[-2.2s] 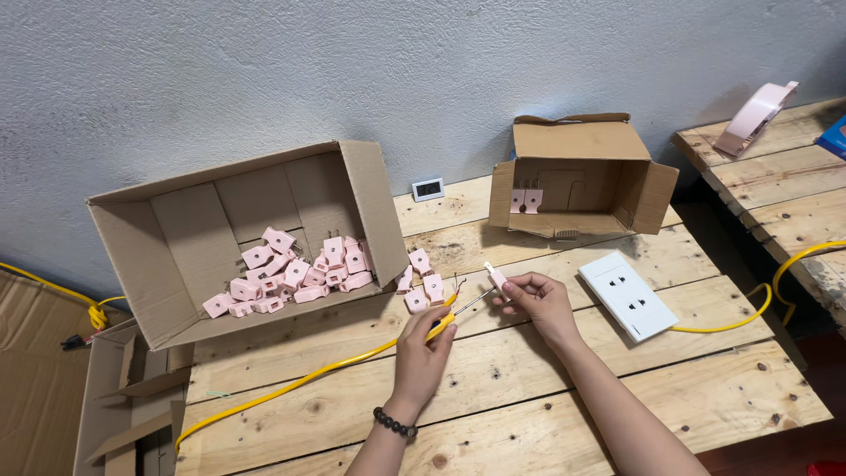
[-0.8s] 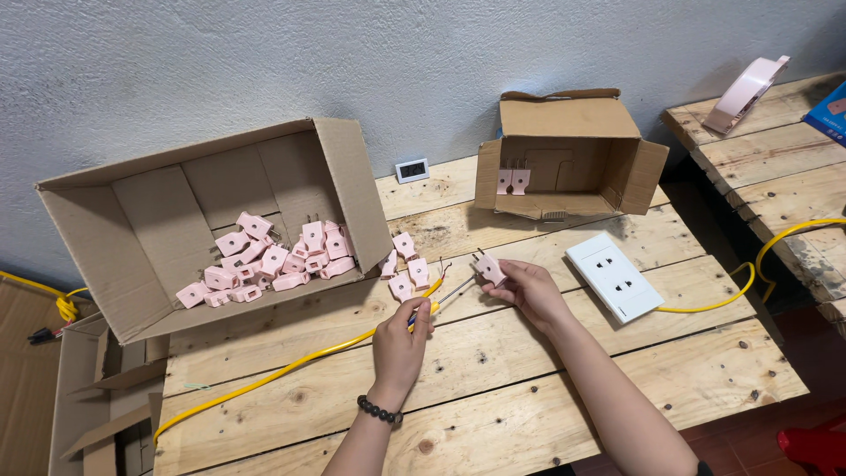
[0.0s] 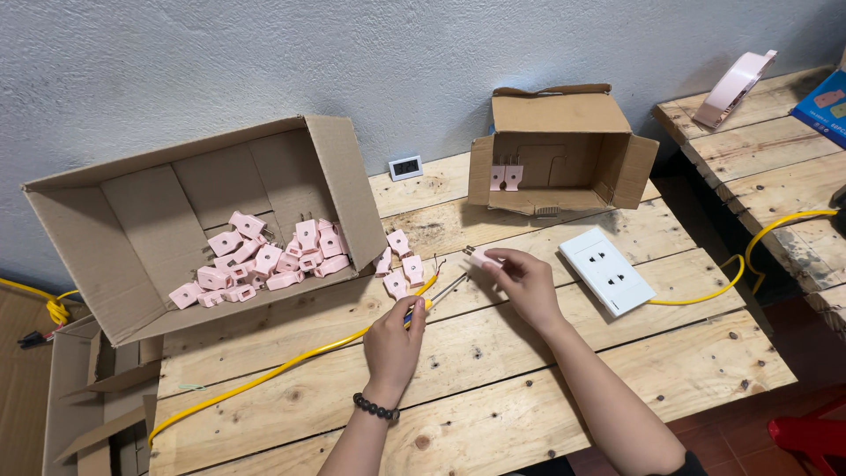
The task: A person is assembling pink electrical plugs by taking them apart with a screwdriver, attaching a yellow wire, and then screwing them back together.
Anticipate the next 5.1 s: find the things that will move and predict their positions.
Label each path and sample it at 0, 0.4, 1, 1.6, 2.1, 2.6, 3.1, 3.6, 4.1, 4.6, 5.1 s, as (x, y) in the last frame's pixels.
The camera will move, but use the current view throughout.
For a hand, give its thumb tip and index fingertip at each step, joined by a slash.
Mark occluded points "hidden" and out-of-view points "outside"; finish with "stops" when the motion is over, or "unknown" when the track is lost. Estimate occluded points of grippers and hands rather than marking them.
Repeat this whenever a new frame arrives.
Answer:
yellow-handled screwdriver: (428, 305) (429, 305) (429, 305) (428, 304) (417, 300) (437, 332) (433, 335) (463, 368) (462, 362) (445, 345) (444, 343)
pink plug base half: (485, 262) (489, 267) (491, 272) (503, 253) (495, 258) (458, 305) (464, 301) (501, 257) (503, 258) (473, 294) (485, 276)
pink plug cover half: (484, 263) (488, 267) (490, 272) (502, 253) (495, 257) (455, 305) (452, 306) (480, 342) (475, 337) (460, 312) (476, 282)
metal plug prong: hidden hidden hidden hidden hidden hidden (448, 281) (495, 239) (477, 252) stops
metal plug prong: hidden hidden hidden hidden hidden hidden (457, 278) (497, 242) (472, 277) stops
left hand: (421, 304)/(422, 305) (421, 304)/(422, 304) (422, 305)/(423, 305) (421, 305)/(423, 304) (424, 305)/(423, 284) (465, 335)/(446, 295) (458, 333)/(442, 297) (477, 363)/(474, 329) (471, 357)/(468, 323) (461, 335)/(448, 301) (459, 334)/(446, 299)
right hand: (487, 268)/(485, 254) (500, 256)/(500, 243) (503, 258)/(503, 246) (511, 248)/(514, 240) (487, 270)/(485, 265) (455, 318)/(454, 318) (468, 288)/(455, 294) (502, 252)/(497, 238) (508, 249)/(493, 253) (471, 298)/(462, 301) (475, 290)/(483, 282)

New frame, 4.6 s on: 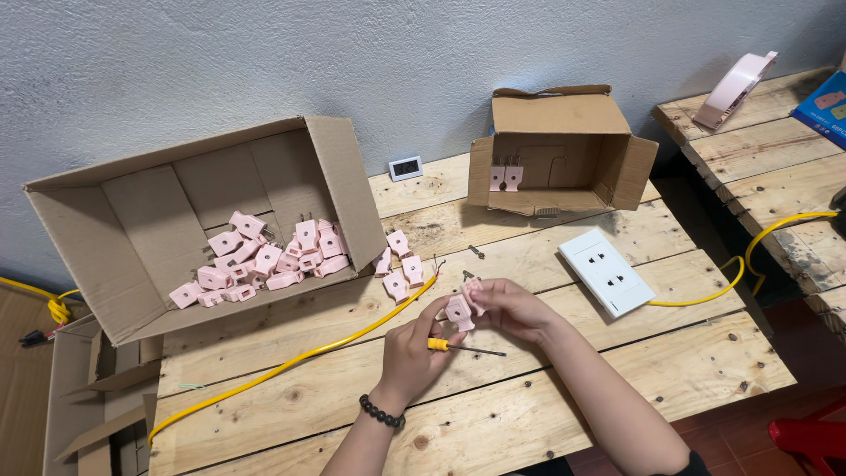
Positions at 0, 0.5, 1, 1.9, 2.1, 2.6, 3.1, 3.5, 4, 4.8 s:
yellow-handled screwdriver: (444, 345) (443, 343) (444, 343) (445, 348) (446, 348) (432, 324) (436, 310) stops
pink plug base half: (472, 294) (484, 276) (525, 249) (543, 245) stops
pink plug cover half: (459, 312) (475, 281) (513, 252) (523, 247) stops
metal plug prong: (476, 251) (476, 251) (476, 251) (485, 263) stops
left hand: (461, 335)/(447, 301) (458, 334)/(446, 299) (459, 334)/(448, 302) (457, 335)/(451, 305) (457, 334)/(451, 306) (445, 323)/(430, 300) (441, 319)/(437, 302) (432, 313)/(432, 296) (427, 311)/(433, 299) (423, 306)/(432, 306)
right hand: (470, 298)/(461, 301) (474, 290)/(482, 281) (510, 249)/(521, 250) (491, 272)/(488, 268) (491, 269)/(492, 259) (485, 279)/(489, 274) (492, 269)/(485, 263) (491, 269)/(484, 267) (484, 276)/(481, 274) (484, 272)/(482, 271)

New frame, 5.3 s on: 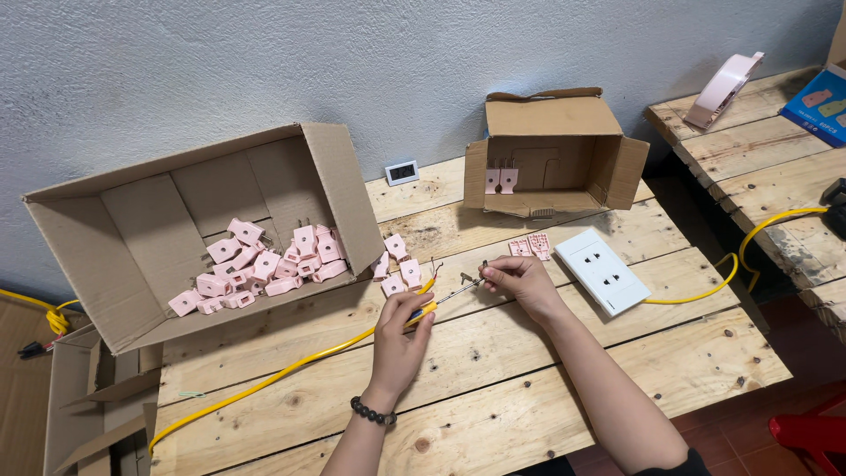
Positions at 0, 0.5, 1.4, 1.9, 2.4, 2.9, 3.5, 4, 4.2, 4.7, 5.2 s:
metal plug prong: (468, 278) (468, 278) (468, 278) (469, 279) (487, 261) (483, 273) stops
left hand: (430, 314)/(432, 296) (429, 312)/(432, 306) (420, 310)/(430, 312) (419, 311)/(426, 312) (417, 309)/(424, 309) (433, 316)/(432, 302) (428, 316)/(436, 305) (431, 314)/(435, 298) (420, 310)/(430, 309) (434, 314)/(433, 301) (431, 313)/(432, 302)

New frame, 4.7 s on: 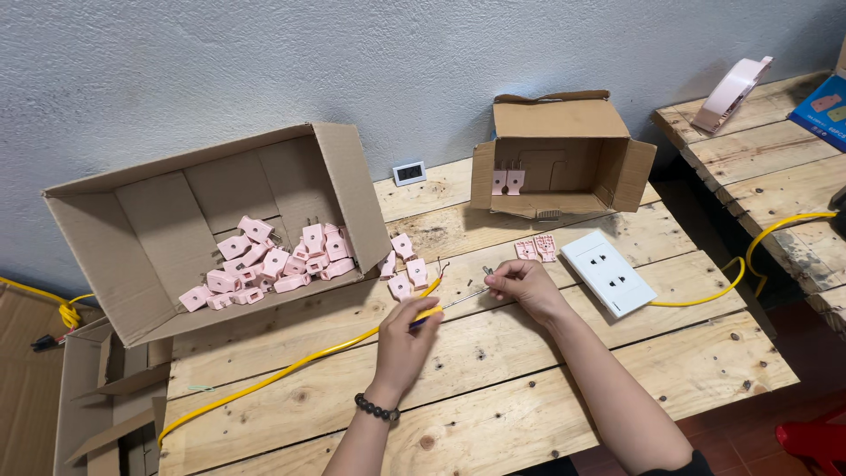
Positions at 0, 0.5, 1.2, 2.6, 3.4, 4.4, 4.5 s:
yellow-handled screwdriver: (438, 309) (438, 307) (437, 311) (471, 347) stops
yellow cable with stripped end: (304, 362) (304, 362) (304, 362) (304, 362) (306, 365) (323, 370) (323, 370)
left hand: (440, 313)/(439, 301) (437, 312)/(439, 302) (435, 309)/(435, 309) (412, 311)/(411, 299) (392, 326)/(401, 296) (444, 327)/(448, 318) (444, 327)/(448, 317)
right hand: (485, 282)/(490, 281) (487, 277)/(492, 278) (485, 279)/(487, 279) (487, 270)/(486, 266) (493, 266)/(488, 262) (486, 282)/(480, 281) (486, 282)/(481, 281)

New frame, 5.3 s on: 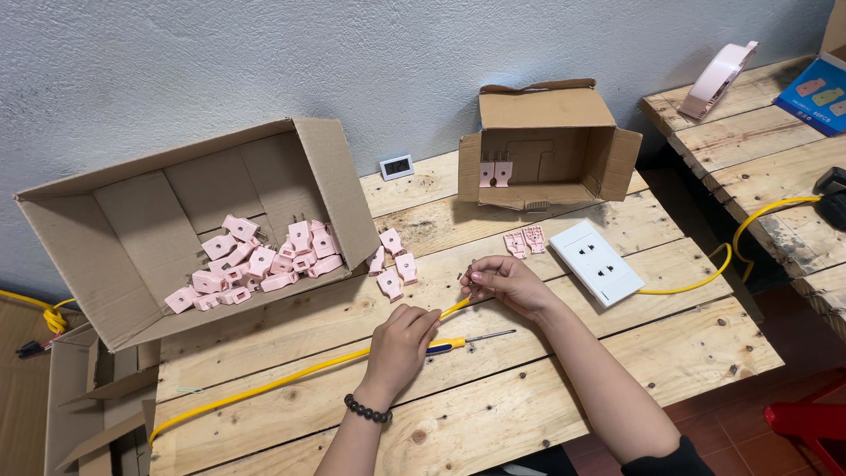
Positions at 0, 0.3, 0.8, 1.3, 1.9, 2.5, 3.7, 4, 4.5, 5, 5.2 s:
yellow-handled screwdriver: (463, 341) (463, 341) (461, 328) (420, 301) (417, 302) (419, 299) (422, 300) (420, 305) (421, 302) (425, 320) (429, 324)
left hand: (435, 325)/(439, 315) (439, 324)/(443, 309) (454, 339)/(453, 319) (414, 305)/(416, 296) (406, 301)/(415, 302) (415, 307)/(422, 293) (421, 311)/(422, 298) (411, 306)/(416, 297) (412, 313)/(425, 304) (423, 319)/(430, 303) (426, 326)/(434, 311)
right hand: (472, 278)/(468, 278) (472, 273)/(468, 272) (474, 266)/(468, 262) (470, 267)/(466, 262) (469, 268)/(465, 263) (468, 266)/(466, 261) (466, 270)/(464, 269) (467, 268)/(465, 262) stops

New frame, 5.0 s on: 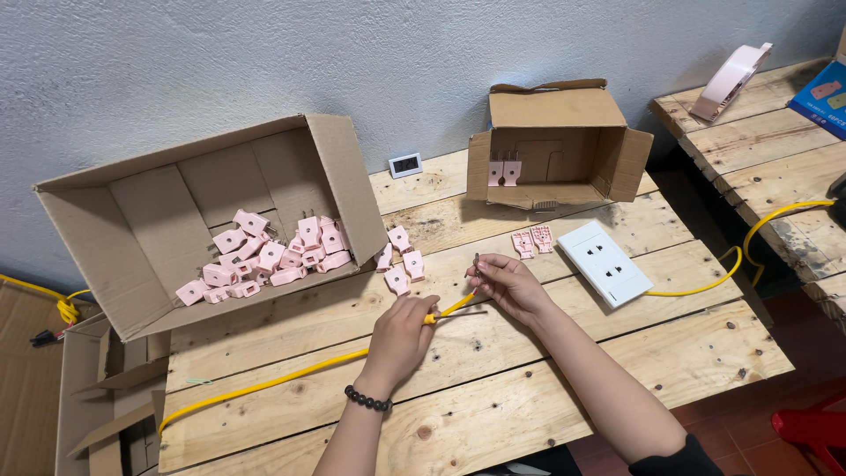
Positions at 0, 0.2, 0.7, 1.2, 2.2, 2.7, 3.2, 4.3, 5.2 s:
right hand: (479, 265)/(473, 261) (482, 263)/(476, 258) (515, 238)/(516, 230) (488, 271)/(488, 259) (498, 253)/(492, 248) (501, 247)/(488, 246) (500, 257)/(489, 243) (486, 262)/(480, 258) (482, 272)/(486, 275)

